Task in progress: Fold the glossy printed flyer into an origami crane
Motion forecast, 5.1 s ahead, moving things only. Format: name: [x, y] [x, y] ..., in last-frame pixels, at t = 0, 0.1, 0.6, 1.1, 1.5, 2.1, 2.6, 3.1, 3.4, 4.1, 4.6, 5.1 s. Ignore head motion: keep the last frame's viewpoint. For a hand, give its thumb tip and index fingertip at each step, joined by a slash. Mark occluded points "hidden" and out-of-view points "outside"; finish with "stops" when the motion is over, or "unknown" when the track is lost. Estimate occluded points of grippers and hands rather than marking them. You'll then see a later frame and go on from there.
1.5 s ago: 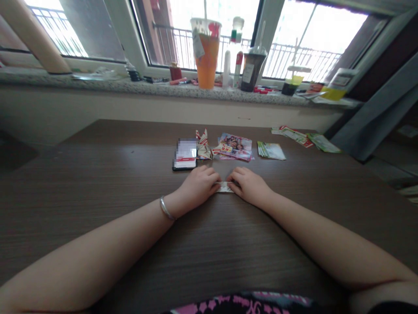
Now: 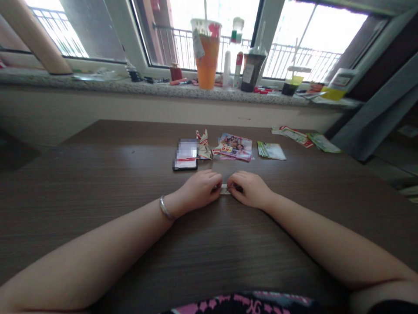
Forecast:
left hand: [218, 188]/[217, 189] [218, 186]/[219, 187] [217, 185]/[220, 186] [219, 185]/[221, 190] [223, 188]/[223, 189] [222, 188]/[222, 189] [220, 190]/[221, 189] [220, 191]/[219, 190] [222, 192]/[220, 191] [221, 189]/[218, 190] [220, 195]/[228, 187] [223, 205]/[229, 188]

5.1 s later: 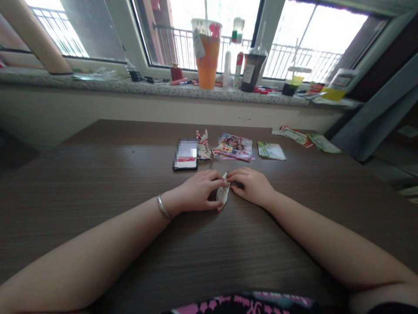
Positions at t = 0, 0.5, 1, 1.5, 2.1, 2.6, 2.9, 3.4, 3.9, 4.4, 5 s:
left hand: [223, 205]/[229, 187] [225, 206]/[224, 185] [226, 205]/[223, 185] [221, 189]/[221, 188] [220, 187]/[220, 187] [220, 187]/[220, 187] [221, 187]/[220, 187] [220, 193]/[222, 193] [223, 195]/[220, 192] [222, 190]/[218, 190] [221, 190]/[219, 189]
right hand: [232, 186]/[227, 183] [232, 187]/[226, 185] [228, 189]/[227, 189] [230, 192]/[227, 190] [228, 194]/[227, 192] [227, 195]/[227, 193] [230, 193]/[228, 194] [232, 191]/[228, 194] [232, 190]/[229, 194] [230, 189]/[230, 192] [229, 189]/[228, 189]

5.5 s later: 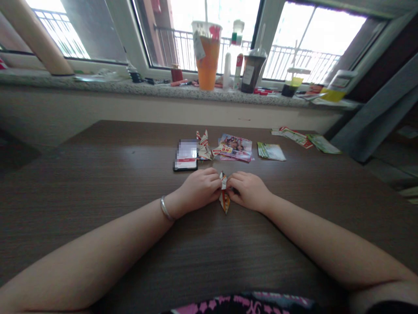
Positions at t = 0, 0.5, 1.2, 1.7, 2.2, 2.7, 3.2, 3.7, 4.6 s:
left hand: [222, 190]/[219, 189] [222, 190]/[220, 190] [221, 188]/[219, 189] [221, 186]/[217, 188] [221, 187]/[218, 189] [220, 187]/[217, 188] [219, 184]/[217, 181] [220, 185]/[221, 185] [222, 185]/[218, 188]
right hand: [229, 190]/[229, 190] [228, 190]/[228, 190] [228, 186]/[229, 188] [228, 187]/[226, 185] [228, 189]/[228, 190] [226, 184]/[229, 187] [226, 182]/[228, 185] [227, 186]/[227, 186] [227, 186]/[227, 189]

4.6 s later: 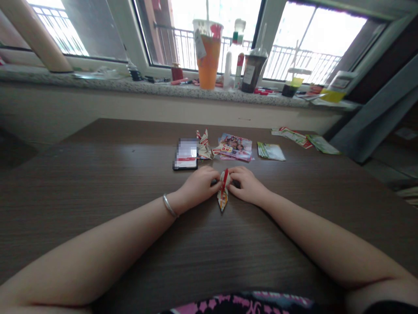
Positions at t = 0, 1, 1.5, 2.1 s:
right hand: [228, 185]/[228, 188] [225, 181]/[229, 177] [225, 182]/[222, 176] [224, 183]/[222, 176]

